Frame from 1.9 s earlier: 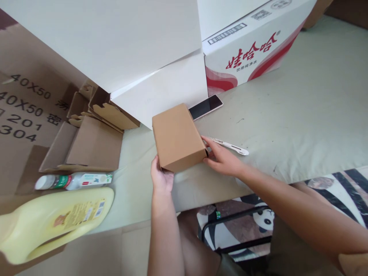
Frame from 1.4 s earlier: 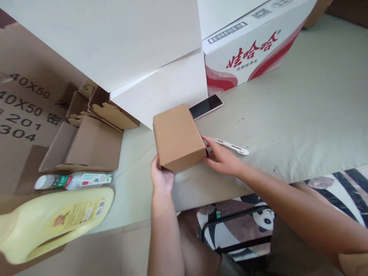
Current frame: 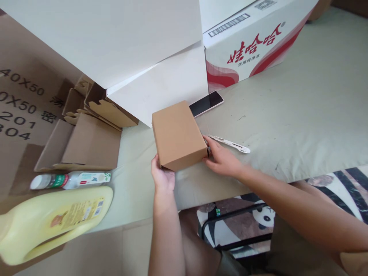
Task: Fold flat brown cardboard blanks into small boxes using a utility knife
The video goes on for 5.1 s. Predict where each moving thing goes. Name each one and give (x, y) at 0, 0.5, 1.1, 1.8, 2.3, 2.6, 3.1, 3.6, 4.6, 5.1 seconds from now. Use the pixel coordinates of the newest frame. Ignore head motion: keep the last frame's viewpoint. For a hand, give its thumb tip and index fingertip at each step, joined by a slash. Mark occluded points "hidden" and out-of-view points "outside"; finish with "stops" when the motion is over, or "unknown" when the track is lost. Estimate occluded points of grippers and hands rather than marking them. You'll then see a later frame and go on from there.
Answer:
left hand: (158, 154)/(162, 152) (158, 154)/(162, 153) (158, 155)/(162, 153) (158, 155)/(163, 153) (158, 155)/(163, 153) (158, 153)/(161, 147) (154, 155)/(161, 145) (145, 160)/(152, 151) (155, 157)/(155, 154) (155, 158)/(155, 153)
right hand: (205, 160)/(200, 136) (205, 160)/(201, 136) (205, 160)/(201, 135) (205, 160)/(201, 136) (205, 160)/(201, 136) (206, 160)/(201, 139) (206, 160)/(200, 140) (207, 159)/(200, 136) (208, 160)/(202, 148) (207, 160)/(202, 148)

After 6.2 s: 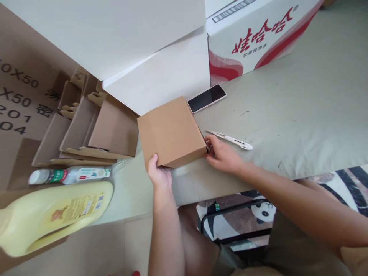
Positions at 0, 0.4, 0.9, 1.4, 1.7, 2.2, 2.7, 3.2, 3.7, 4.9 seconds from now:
white utility knife: (231, 140) (231, 140) (231, 140) (231, 140) (231, 140) (231, 140) (231, 140) (231, 140) (231, 140) (225, 131)
right hand: (208, 156)/(203, 144) (208, 156)/(203, 143) (208, 156)/(203, 143) (208, 156)/(202, 143) (207, 156)/(202, 143) (207, 156)/(203, 143) (207, 156)/(203, 142) (208, 156)/(203, 142) (208, 156)/(201, 143) (223, 135)/(222, 133)

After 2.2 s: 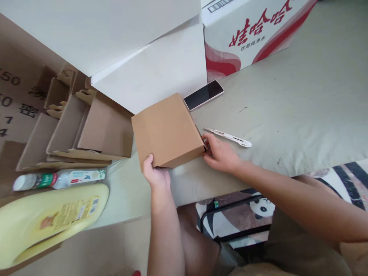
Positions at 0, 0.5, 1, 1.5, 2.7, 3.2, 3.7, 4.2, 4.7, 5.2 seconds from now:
small brown cardboard box: (168, 132) (168, 132) (168, 131) (167, 133) (165, 135) (157, 135) (156, 136) (158, 136) (168, 133) (183, 139)
white utility knife: (229, 137) (229, 137) (229, 137) (229, 137) (224, 129) (216, 138) (219, 138) (230, 131) (240, 131) (240, 131)
left hand: (150, 155)/(147, 148) (150, 155)/(148, 148) (151, 154)/(148, 147) (147, 155)/(146, 148) (145, 156)/(144, 149) (139, 158)/(138, 150) (139, 160)/(136, 152) (139, 160)/(137, 151) (145, 155)/(147, 147) (154, 155)/(157, 148)
right hand: (206, 155)/(201, 141) (206, 155)/(201, 141) (206, 155)/(201, 141) (206, 155)/(199, 142) (222, 133)/(220, 131) (215, 140)/(210, 142) (216, 138)/(203, 136) (226, 134)/(217, 128) (208, 159)/(200, 140) (217, 157)/(205, 138)

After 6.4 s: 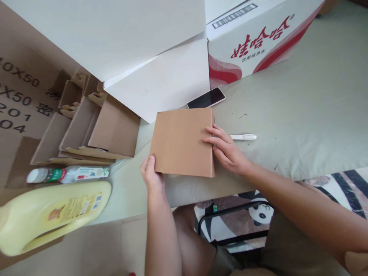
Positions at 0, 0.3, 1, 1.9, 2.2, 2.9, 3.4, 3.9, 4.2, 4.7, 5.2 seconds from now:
small brown cardboard box: (183, 143) (166, 135) (169, 129) (170, 128) (169, 128) (171, 128) (171, 128) (171, 128) (172, 127) stops
white utility knife: (236, 137) (226, 138) (220, 144) (220, 139) (221, 142) (225, 145) (223, 143) (223, 145) (223, 145) (222, 147) (220, 150)
left hand: (152, 155)/(157, 157) (140, 155)/(145, 153) (156, 150)/(157, 147) (156, 149)/(158, 145) (156, 150)/(158, 145) (158, 149)/(160, 145) (160, 149)/(163, 144) stops
right hand: (213, 148)/(202, 141) (222, 141)/(219, 129) (220, 144)/(216, 144) (218, 139)/(212, 132) (222, 142)/(216, 136) (223, 147)/(214, 138) (223, 145)/(215, 136) (222, 146)/(214, 139) (222, 147)/(214, 141) (221, 149)/(214, 144) (219, 152)/(215, 150)

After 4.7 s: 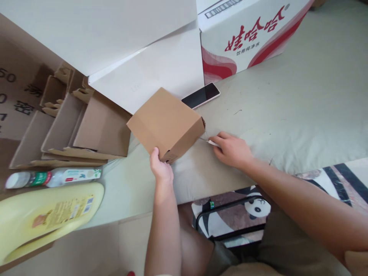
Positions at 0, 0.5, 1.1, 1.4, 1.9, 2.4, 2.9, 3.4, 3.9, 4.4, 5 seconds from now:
white utility knife: (217, 145) (214, 148) (214, 151) (214, 150) (215, 150) (235, 132) (242, 134) (242, 134) (242, 134) (236, 131) (224, 142)
left hand: (155, 148)/(157, 142) (155, 147)/(157, 140) (158, 146)/(160, 139) (158, 146)/(160, 140) (157, 146)/(160, 141) (157, 146)/(160, 142) (157, 147)/(158, 146) (141, 154)/(146, 148) (145, 152)/(148, 148) (148, 150)/(151, 146) (148, 155)/(153, 144)
right hand: (216, 146)/(209, 142) (214, 149)/(211, 148) (212, 152)/(210, 151) (212, 153)/(209, 150) (213, 151)/(210, 150) (230, 135)/(225, 126) (202, 152)/(191, 140) (203, 147)/(196, 125) (202, 147)/(202, 132) (235, 133)/(234, 131) (225, 140)/(228, 152)

